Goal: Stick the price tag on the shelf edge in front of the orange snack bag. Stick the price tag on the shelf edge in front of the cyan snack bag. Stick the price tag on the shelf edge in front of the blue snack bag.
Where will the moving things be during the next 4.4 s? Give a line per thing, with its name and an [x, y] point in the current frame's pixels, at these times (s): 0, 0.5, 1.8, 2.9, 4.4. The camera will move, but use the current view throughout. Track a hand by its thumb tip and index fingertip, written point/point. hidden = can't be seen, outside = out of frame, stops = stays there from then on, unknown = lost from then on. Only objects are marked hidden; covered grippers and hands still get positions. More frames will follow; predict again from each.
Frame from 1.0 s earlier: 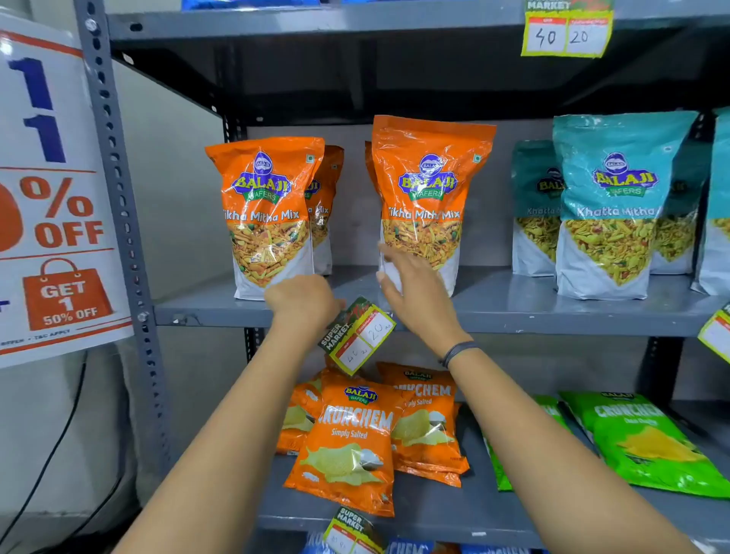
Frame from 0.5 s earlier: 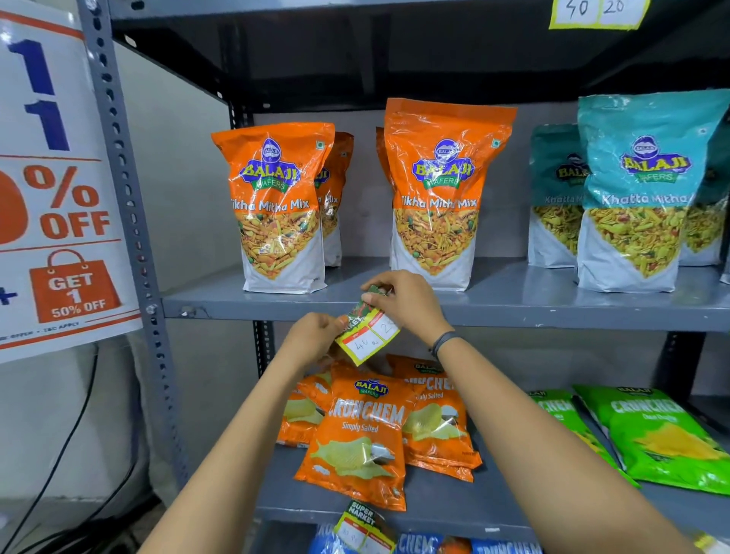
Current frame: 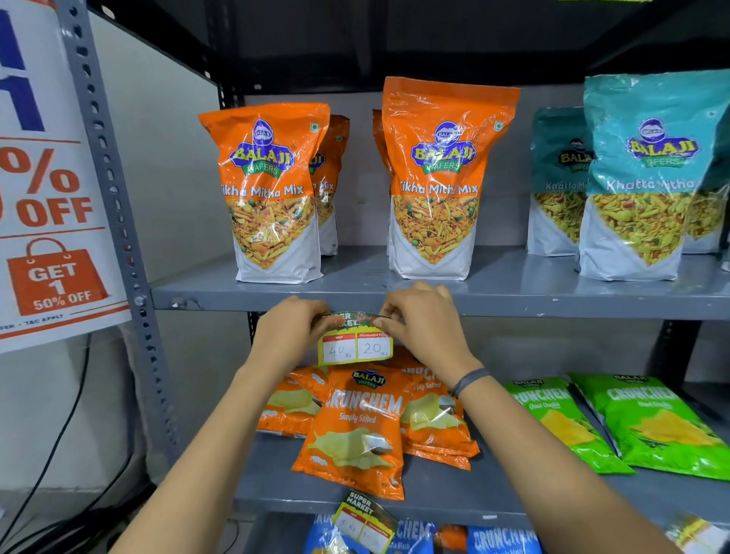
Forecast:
yellow supermarket price tag: [355, 339] [359, 319] hidden hidden hidden
yellow supermarket price tag: [698, 535] [698, 535] [698, 535] [698, 535] outside
left hand: [341, 312]/[326, 318] [345, 293]/[328, 306] outside outside [665, 529]/[660, 536]
right hand: [372, 314]/[384, 313] [376, 295]/[386, 298] outside outside [697, 547]/outside

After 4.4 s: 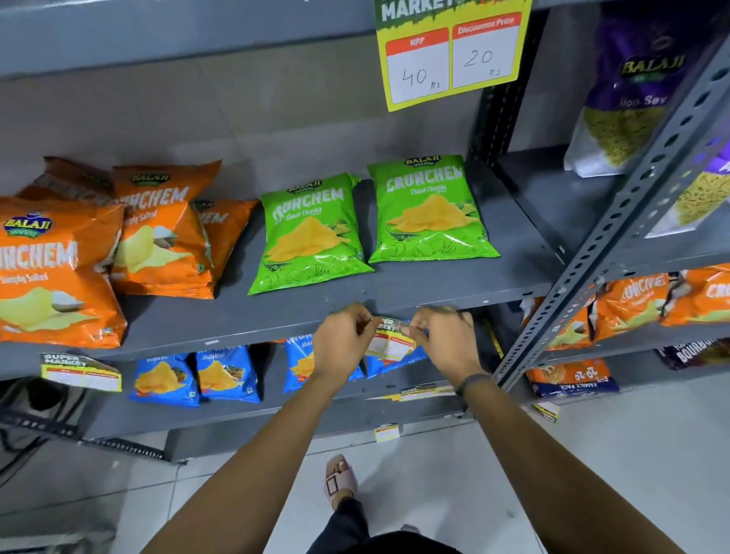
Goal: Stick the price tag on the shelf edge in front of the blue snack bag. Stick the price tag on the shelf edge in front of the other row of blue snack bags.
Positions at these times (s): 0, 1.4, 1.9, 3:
yellow supermarket price tag: [81, 371] [81, 371] [92, 373] [120, 383]
left hand: [376, 318]/[369, 325] [372, 312]/[346, 324] [33, 348]/[24, 359] [60, 382]/[46, 390]
right hand: [404, 326]/[413, 329] [399, 312]/[405, 304] [144, 384]/[160, 388] [128, 377]/[127, 381]

